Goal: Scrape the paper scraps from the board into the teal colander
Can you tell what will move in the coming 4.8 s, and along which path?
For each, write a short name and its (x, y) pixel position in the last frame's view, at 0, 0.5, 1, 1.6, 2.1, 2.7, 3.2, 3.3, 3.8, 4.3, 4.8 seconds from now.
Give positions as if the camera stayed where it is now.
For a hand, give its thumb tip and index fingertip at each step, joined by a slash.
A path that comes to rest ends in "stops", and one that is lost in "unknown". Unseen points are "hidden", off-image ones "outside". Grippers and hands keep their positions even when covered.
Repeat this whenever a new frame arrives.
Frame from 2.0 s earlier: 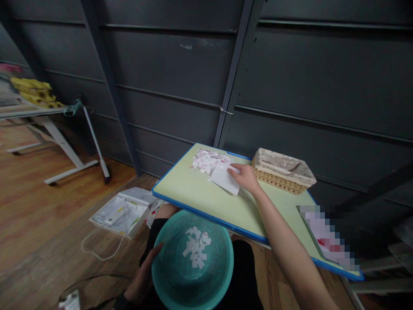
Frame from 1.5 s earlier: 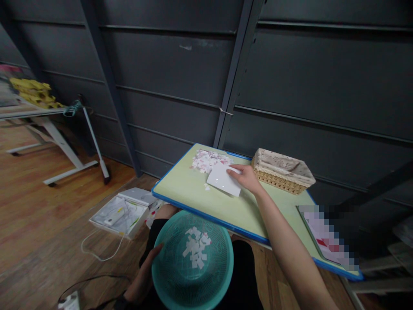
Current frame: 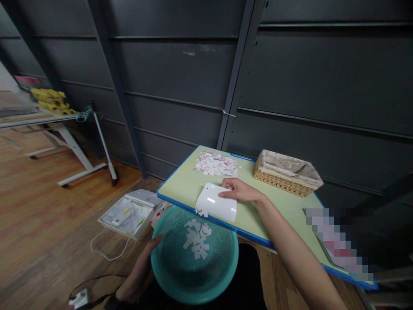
white plastic scraper: (217, 201) (236, 176) (230, 180) (235, 185) (237, 187) (239, 186) (239, 185) (240, 185) (239, 181) (238, 184) (237, 185)
right hand: (219, 197)/(225, 194) (243, 165)/(240, 165) (235, 170)/(232, 169) (236, 173)/(233, 174) (236, 176)/(234, 178) (239, 174)/(236, 176) (240, 174)/(237, 175) (239, 173)/(237, 174) (243, 170)/(239, 169) (240, 173)/(236, 172) (239, 172)/(235, 173)

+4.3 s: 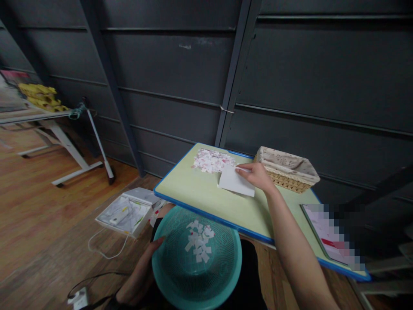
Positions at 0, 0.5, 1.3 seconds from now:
white plastic scraper: (236, 181) (235, 182) (220, 200)
right hand: (238, 170)/(234, 169) (237, 169)/(233, 170) (220, 194)/(226, 191)

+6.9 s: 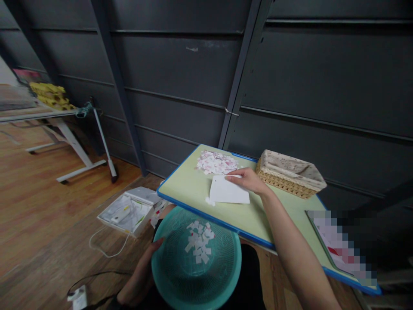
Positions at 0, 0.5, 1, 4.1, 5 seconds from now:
white plastic scraper: (228, 191) (223, 198) (219, 199) (229, 173) (228, 171)
small clump of paper scraps: (210, 201) (203, 209) (200, 209) hidden hidden
left hand: (166, 236)/(171, 231) (164, 237)/(174, 234) (164, 237)/(173, 234) (165, 241)/(169, 244) (166, 237)/(171, 228)
right hand: (227, 178)/(225, 179) (222, 189)/(225, 186) (221, 190)/(227, 187) (233, 163)/(230, 161) (234, 162)/(231, 160)

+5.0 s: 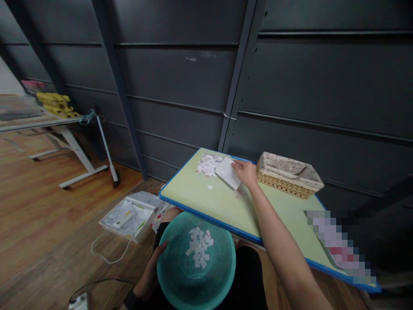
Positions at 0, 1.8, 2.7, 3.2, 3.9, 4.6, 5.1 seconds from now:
white plastic scraper: (228, 173) (227, 180) (233, 181) (227, 182) (227, 179) (224, 178) (223, 183)
small clump of paper scraps: hidden hidden (214, 186) (211, 188) (209, 190) (208, 200) (208, 200)
left hand: (168, 239)/(173, 231) (168, 242)/(174, 240) (168, 242)/(177, 242) (170, 242)/(177, 241) (169, 243)/(177, 240) (169, 242)/(177, 242) (169, 243)/(176, 238)
right hand: (233, 164)/(231, 163) (231, 167)/(228, 166) (234, 169)/(231, 168) (228, 171)/(226, 169) (227, 171)/(226, 168) (225, 171)/(223, 168) (223, 175)/(222, 172)

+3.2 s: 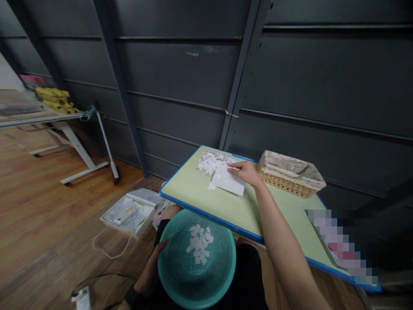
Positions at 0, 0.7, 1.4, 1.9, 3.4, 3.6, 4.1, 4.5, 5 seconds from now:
white plastic scraper: (228, 180) (228, 177) (225, 176) (223, 181) (231, 193) (230, 201) (232, 200) (228, 205) (229, 203)
teal colander: (197, 258) (197, 258) (197, 258) (197, 258) (198, 252) (200, 250) stops
small clump of paper scraps: (212, 186) (210, 187) (209, 198) (209, 198) (209, 198) (209, 198) (209, 198) (202, 207) (201, 208)
left hand: (170, 239)/(177, 237) (169, 240)/(178, 237) (169, 239)/(178, 239) (170, 239)/(177, 235) (169, 237)/(175, 228) (172, 242)/(181, 233) (174, 238)/(183, 232) (172, 234)/(179, 229) (174, 230)/(180, 230)
right hand: (229, 169)/(227, 168) (228, 170)/(227, 166) (226, 169)/(224, 166) (224, 173)/(223, 170) (235, 188)/(231, 185) (235, 205)/(230, 199) (238, 201)/(240, 200) (230, 207)/(236, 211) (234, 205)/(242, 209)

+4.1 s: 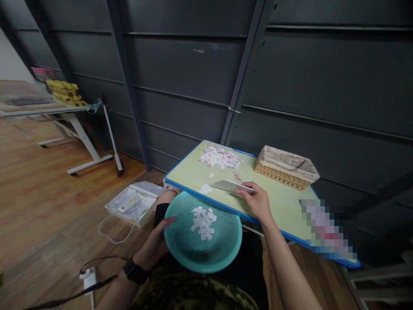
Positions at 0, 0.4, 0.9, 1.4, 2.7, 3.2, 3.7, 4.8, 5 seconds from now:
white plastic scraper: (231, 188) (227, 192) (228, 190) (220, 193) (227, 183) (224, 196) (226, 172) (226, 202) (233, 191)
small clump of paper scraps: (206, 189) (206, 189) (205, 191) (201, 200) hidden hidden hidden hidden hidden
left hand: (177, 219)/(185, 215) (174, 216)/(181, 213) (176, 212)/(182, 213) (173, 216)/(176, 219) (175, 216)/(181, 212) (175, 215)/(179, 219) (176, 215)/(178, 221) (178, 215)/(185, 216) (179, 215)/(185, 217)
right hand: (236, 189)/(238, 189) (229, 193)/(234, 197) (232, 191)/(240, 196) (223, 191)/(230, 195) (230, 185)/(235, 190) (228, 196)/(234, 200) (229, 174)/(229, 176) (230, 201)/(233, 203) (236, 193)/(239, 197)

